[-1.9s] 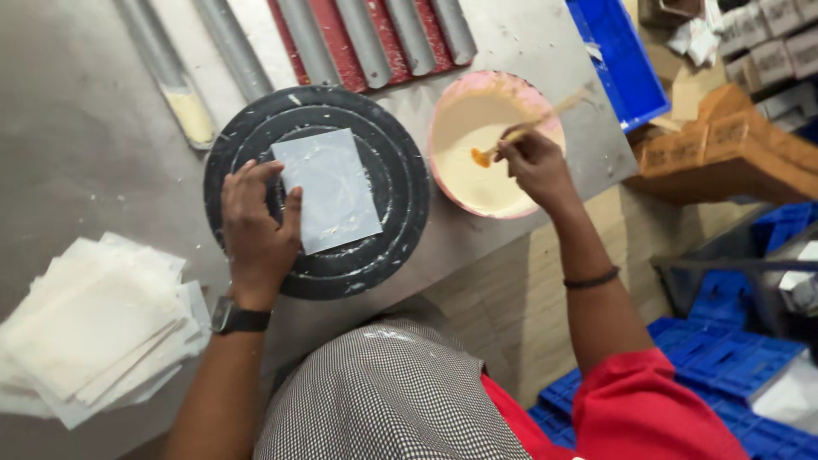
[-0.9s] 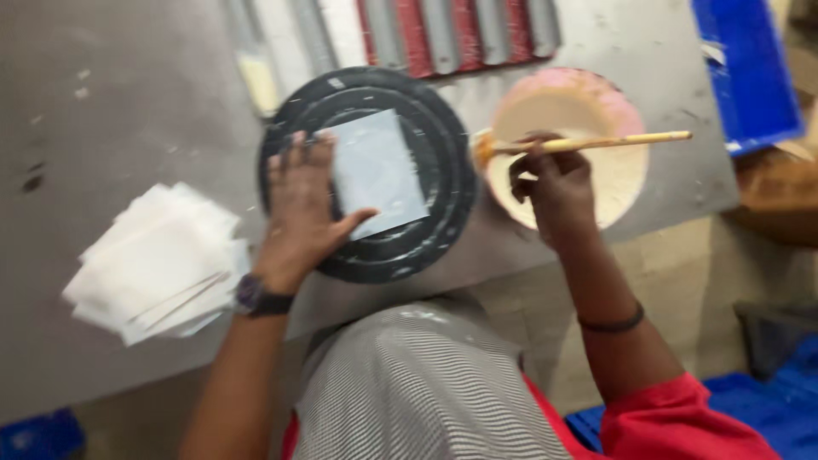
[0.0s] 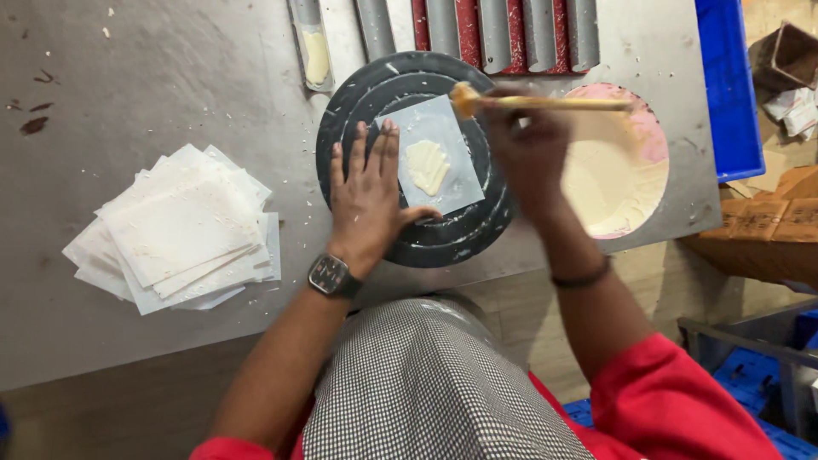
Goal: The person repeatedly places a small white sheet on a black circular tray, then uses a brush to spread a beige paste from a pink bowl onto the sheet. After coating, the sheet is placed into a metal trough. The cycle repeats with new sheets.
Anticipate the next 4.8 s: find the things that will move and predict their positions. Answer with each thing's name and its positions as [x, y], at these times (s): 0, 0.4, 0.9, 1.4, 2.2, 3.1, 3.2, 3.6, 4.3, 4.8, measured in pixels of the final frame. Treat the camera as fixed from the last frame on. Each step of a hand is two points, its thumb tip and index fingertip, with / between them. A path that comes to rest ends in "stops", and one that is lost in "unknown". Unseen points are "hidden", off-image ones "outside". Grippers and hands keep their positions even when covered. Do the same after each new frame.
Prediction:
wooden-handled brush with orange bristles: [543, 103] [587, 163] [651, 155] [495, 102] [536, 150] [608, 149] [542, 136] [465, 151] [490, 170] [621, 155]
left hand: [441, 218]/[387, 125] [431, 221]/[387, 134] [415, 217]/[372, 112] [438, 215]/[381, 116] [429, 222]/[380, 118] [410, 220]/[393, 109] [419, 218]/[394, 111] [443, 215]/[390, 123] [438, 217]/[384, 121] [425, 196]/[396, 101]
right hand: [491, 109]/[494, 103] [576, 175]/[576, 168] [625, 148]/[614, 140] [436, 125]/[441, 120] [491, 149]/[493, 141] [552, 148]/[550, 138] [481, 148]/[479, 141] [450, 144]/[453, 135] [451, 165]/[457, 156] [572, 163]/[575, 156]

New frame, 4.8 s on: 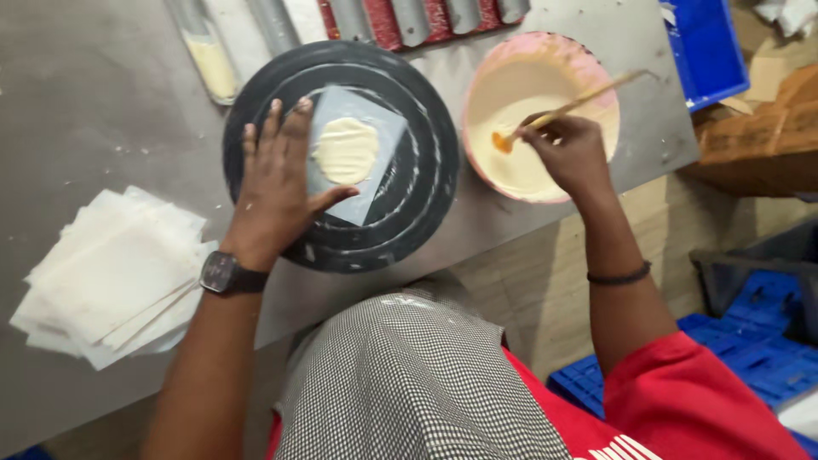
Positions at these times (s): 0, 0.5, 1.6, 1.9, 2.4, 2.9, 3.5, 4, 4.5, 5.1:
wooden-handled brush with orange bristles: [569, 107] [614, 113] [404, 133] [404, 138] [467, 126] [376, 131] [420, 124] [425, 150] [631, 122] [624, 115]
small translucent white sheet: [350, 153] [346, 159] [345, 155] [345, 156] [350, 158] [350, 155] [353, 155] [353, 157] [341, 156] [289, 182]
left hand: [360, 195]/[302, 101] [358, 216]/[288, 117] [379, 210]/[294, 129] [374, 209]/[291, 125] [364, 222]/[297, 104] [366, 219]/[305, 119] [375, 215]/[299, 129] [341, 190]/[290, 105] [299, 108]/[288, 100] [249, 182]/[295, 155]
right hand: [519, 126]/[522, 118] [584, 103]/[576, 101] [376, 135]/[373, 131] [371, 148]/[374, 139] [406, 135]/[407, 125] [350, 139]/[357, 130] [379, 148]/[380, 143] [402, 147]/[397, 134] [627, 109]/[618, 133] [292, 239]/[291, 219]

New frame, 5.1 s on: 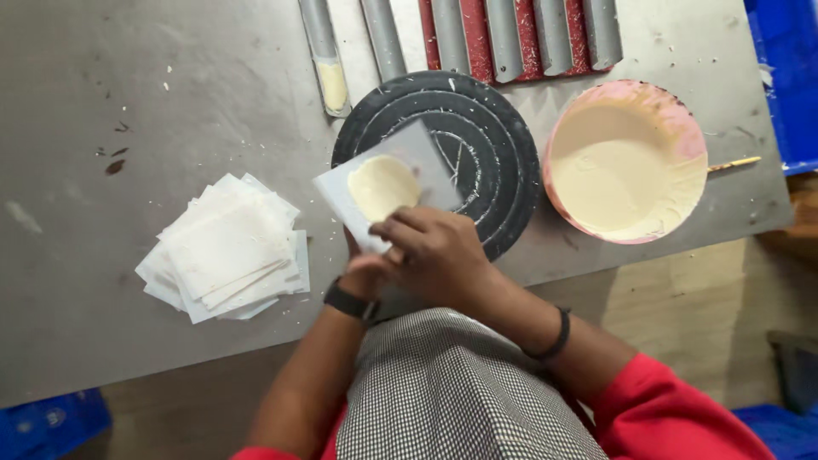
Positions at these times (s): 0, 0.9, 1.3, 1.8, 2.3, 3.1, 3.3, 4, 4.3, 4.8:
wooden-handled brush with orange bristles: [712, 169] [712, 169] [712, 169] [712, 169] [712, 169] [712, 169] [712, 169] outside [664, 159] [759, 178]
small translucent white sheet: [386, 188] [369, 148] [346, 88] [323, 30] stops
small translucent white sheet: [224, 243] [224, 243] [224, 243] [229, 239] [191, 187] [444, 177] [438, 178] [433, 179] [441, 178] [441, 177]
left hand: [346, 184]/[388, 166] [298, 173]/[344, 146] [166, 269]/[200, 243] [257, 258]/[207, 214] [169, 205]/[149, 189] [428, 170]/[404, 133] [407, 168]/[388, 138] [397, 171]/[384, 150] [408, 174]/[397, 152] [410, 179]/[399, 160]
right hand: [389, 236]/[393, 218] [387, 136]/[403, 135] unknown

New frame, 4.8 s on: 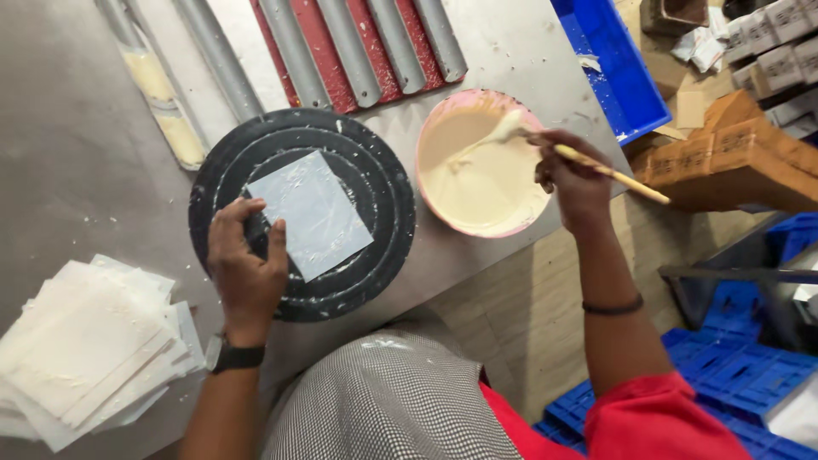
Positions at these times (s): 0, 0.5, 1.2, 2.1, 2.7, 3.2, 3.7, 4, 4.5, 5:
wooden-handled brush with orange bristles: [582, 158] [447, 160] [340, 209] [494, 182] [452, 151] [346, 172] [346, 202] [368, 188] [487, 181] [536, 160]
left hand: [279, 223]/[261, 206] [327, 263]/[257, 191] [345, 263]/[271, 190] [316, 272]/[242, 200] [325, 260]/[258, 180] [345, 252]/[263, 186] [340, 256]/[261, 183] [337, 260]/[253, 186] [309, 240]/[249, 178] [323, 262]/[257, 183]
right hand: [544, 152]/[542, 137] [396, 183]/[390, 177] [324, 201]/[325, 198] [479, 177]/[477, 169] [402, 168]/[399, 162] [317, 187]/[311, 181] [323, 212]/[325, 203] [335, 200]/[334, 183] [484, 181]/[479, 174] [518, 159]/[510, 153]

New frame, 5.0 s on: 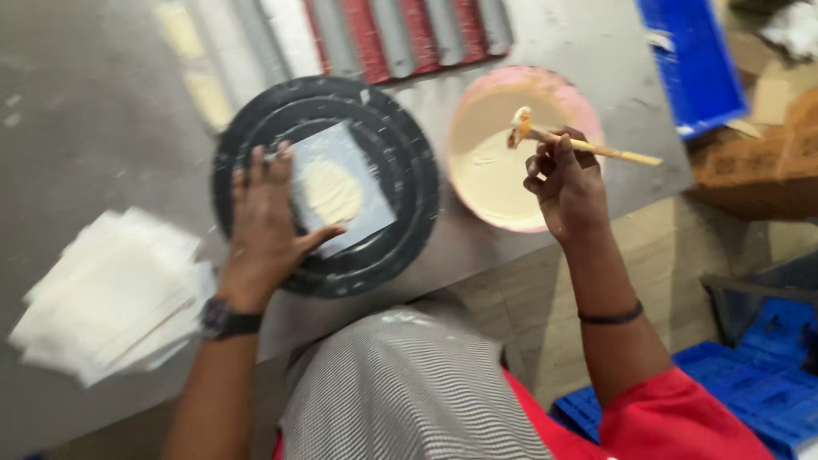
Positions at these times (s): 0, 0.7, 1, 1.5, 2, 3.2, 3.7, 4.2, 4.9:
wooden-handled brush with orange bristles: [585, 146] [369, 173] [405, 136] [433, 139] [547, 147] [394, 124] [401, 144] [423, 152] [552, 170]
left hand: [346, 235]/[286, 149] [373, 232]/[295, 150] [369, 237]/[296, 152] [358, 242]/[291, 149] [337, 225]/[285, 141] [371, 225]/[289, 152] [363, 230]/[288, 153] [355, 236]/[283, 155] [334, 220]/[286, 141]
right hand: [565, 143]/[557, 135] [349, 166]/[349, 159] [372, 164]/[367, 159] [381, 168]/[380, 159] [518, 163]/[518, 154] [348, 133]/[346, 129] [365, 159]/[360, 157] [361, 164]/[366, 156] [521, 165]/[515, 154]

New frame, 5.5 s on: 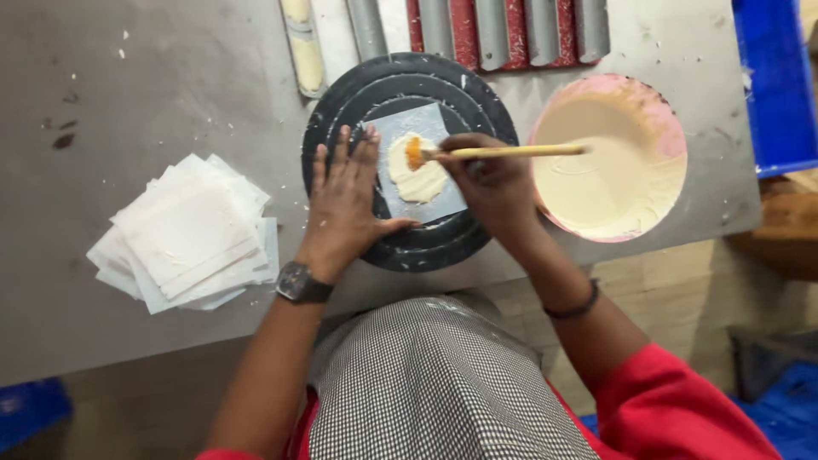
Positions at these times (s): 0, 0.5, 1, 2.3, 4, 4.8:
wooden-handled brush with orange bristles: [496, 152] [483, 132] [499, 147] [768, 152] [702, 176] hidden
small translucent white sheet: [414, 166] [422, 163] [419, 164] [398, 166] [365, 184] hidden
left hand: [419, 231]/[371, 133] [432, 228]/[375, 138] [427, 229]/[371, 140] [358, 151]/[345, 135] [318, 175]/[362, 165] [164, 299]/[193, 281]
right hand: [447, 163]/[451, 153] [444, 152]/[443, 143] [451, 167]/[452, 164] [777, 150]/[755, 168] [379, 218]/[400, 208] unknown

